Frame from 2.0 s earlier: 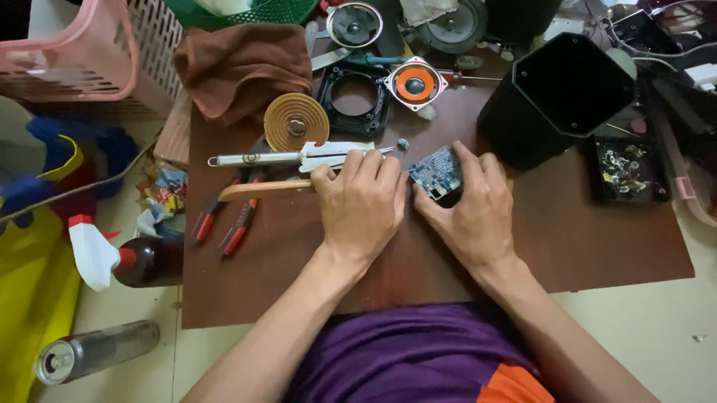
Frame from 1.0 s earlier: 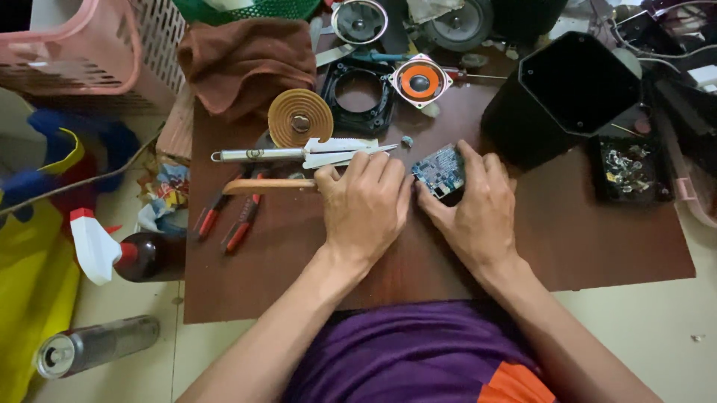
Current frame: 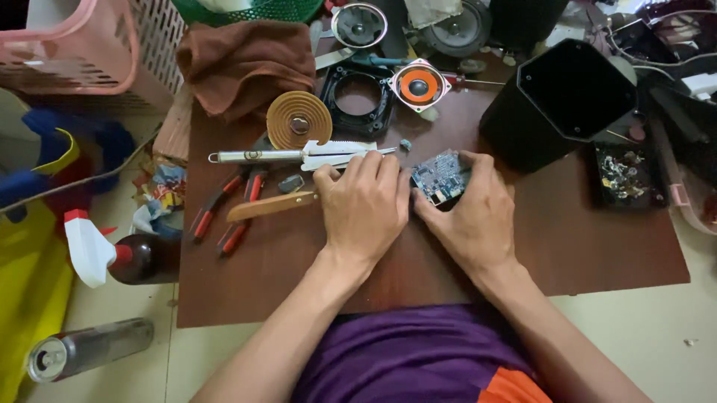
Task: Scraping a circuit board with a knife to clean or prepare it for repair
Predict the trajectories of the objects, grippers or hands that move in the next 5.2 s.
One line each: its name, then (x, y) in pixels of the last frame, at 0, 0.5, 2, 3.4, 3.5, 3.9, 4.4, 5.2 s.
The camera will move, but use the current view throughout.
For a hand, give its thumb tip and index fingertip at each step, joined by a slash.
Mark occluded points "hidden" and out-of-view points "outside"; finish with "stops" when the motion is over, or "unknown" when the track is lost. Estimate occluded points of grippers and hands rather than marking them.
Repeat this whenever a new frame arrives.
wooden-handled knife: (315, 196) (324, 186) (324, 229) (371, 248) (370, 255) (353, 244) (361, 245) (350, 230)
left hand: (405, 175)/(393, 177) (393, 182)/(399, 172) (391, 198)/(397, 184) (410, 194)/(416, 194) (409, 196)/(417, 196) (406, 195)/(413, 189) stops
right hand: (415, 197)/(461, 154) (421, 193)/(455, 149) (413, 198)/(437, 152) (416, 199)/(436, 153) (417, 198)/(438, 152) (418, 203)/(442, 158) stops

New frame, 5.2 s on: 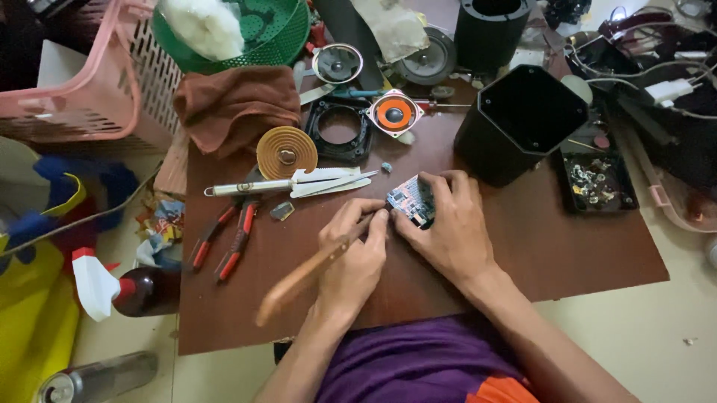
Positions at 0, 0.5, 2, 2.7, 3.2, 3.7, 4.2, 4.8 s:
wooden-handled knife: (334, 251) (339, 255) (296, 205) (296, 194) (299, 185) (303, 190) (309, 180) (312, 174)
left hand: (380, 213)/(385, 208) (386, 216)/(389, 212) (372, 207)/(371, 203) (371, 204)/(367, 199) (374, 204)/(373, 199) (373, 204)/(373, 202) (376, 197)/(375, 198) (379, 196)/(378, 194)

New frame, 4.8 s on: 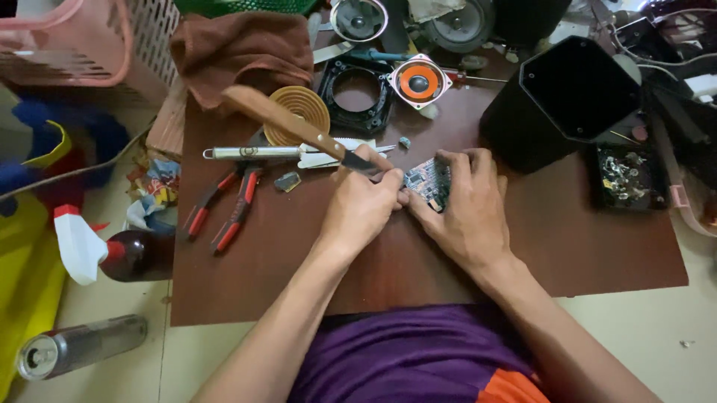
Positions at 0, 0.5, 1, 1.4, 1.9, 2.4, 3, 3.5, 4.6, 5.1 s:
wooden-handled knife: (325, 143) (330, 172) (331, 160) (330, 164) (327, 162) (329, 164) (326, 157) (332, 173) (344, 203) (346, 213)
blue circuit board: (427, 182) (428, 183) (431, 184) (432, 185) (431, 182) (434, 187) (437, 191) stops
left hand: (397, 174)/(395, 172) (399, 177)/(397, 176) (406, 178)/(406, 180) (405, 183)/(406, 182) (408, 180)/(408, 177) (412, 183)/(408, 185) (409, 181)/(405, 178) (412, 184)/(409, 186) (408, 184)/(405, 189) (412, 189)/(403, 193)
right hand: (408, 199)/(441, 158) (407, 198)/(440, 157) (415, 207)/(442, 152) (414, 204)/(442, 153) (413, 201)/(442, 151) (416, 209)/(432, 156) (416, 227)/(431, 160) (416, 232)/(433, 166) stops

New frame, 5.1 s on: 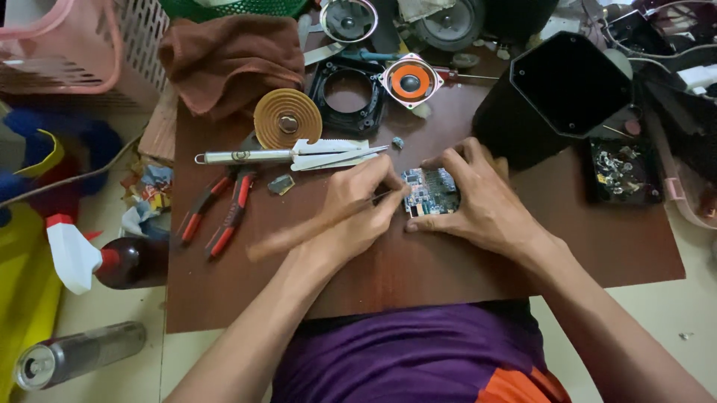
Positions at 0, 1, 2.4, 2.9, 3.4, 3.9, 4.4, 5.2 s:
wooden-handled knife: (338, 214) (334, 213) (336, 208) (333, 194) (332, 212) (334, 207) (343, 232) (337, 219)

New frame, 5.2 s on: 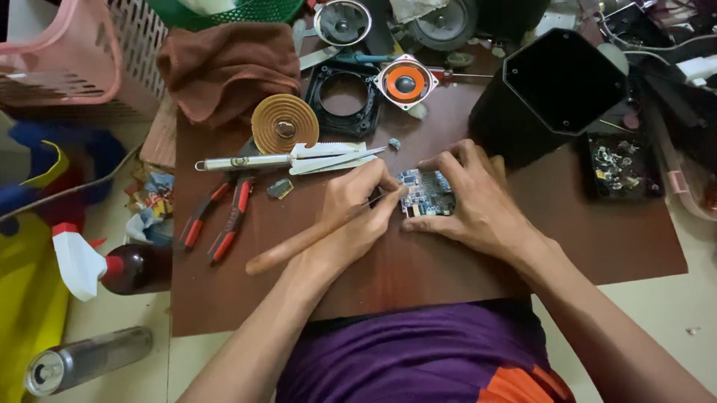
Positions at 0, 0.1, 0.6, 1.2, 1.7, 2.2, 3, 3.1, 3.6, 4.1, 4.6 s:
wooden-handled knife: (334, 223) (331, 223) (337, 236) (340, 243) (339, 244) (341, 236) (337, 239) (336, 233) (334, 237) stops

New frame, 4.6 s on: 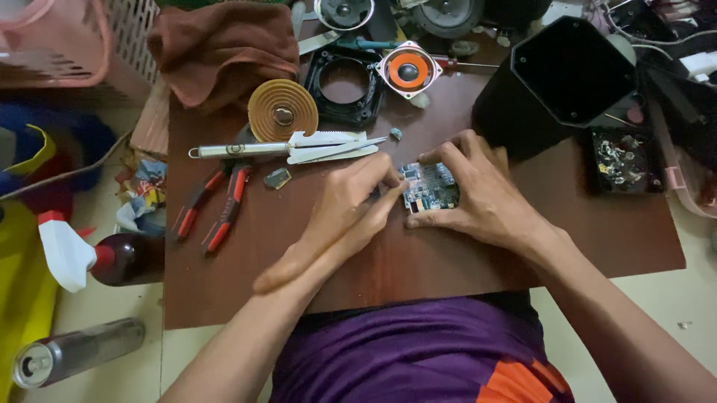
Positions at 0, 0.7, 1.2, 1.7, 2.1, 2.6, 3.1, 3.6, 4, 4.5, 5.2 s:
wooden-handled knife: (337, 232) (336, 236) (340, 246) (340, 242) (338, 235) (348, 250) (339, 230) (314, 197) (314, 188) (329, 128) (304, 148)
blue circuit board: (430, 187) (429, 188) (430, 188) (429, 188) (428, 186) (423, 184) (426, 186) (411, 160) stops
left hand: (402, 189)/(395, 191) (402, 195)/(394, 197) (400, 197)/(394, 197) (402, 196)/(393, 196) (400, 191)/(393, 193) (402, 190)/(393, 189) (396, 192)/(392, 185) (380, 176)/(373, 170) (384, 170)/(382, 167) (378, 165)/(384, 165) (376, 170)/(381, 169)
right hand: (409, 228)/(423, 159) (412, 233)/(424, 163) (413, 236)/(423, 164) (412, 236)/(426, 166) (411, 230)/(422, 162) (404, 224)/(422, 158) (412, 227)/(427, 143) (400, 186)/(437, 149) (391, 186)/(427, 143) stops

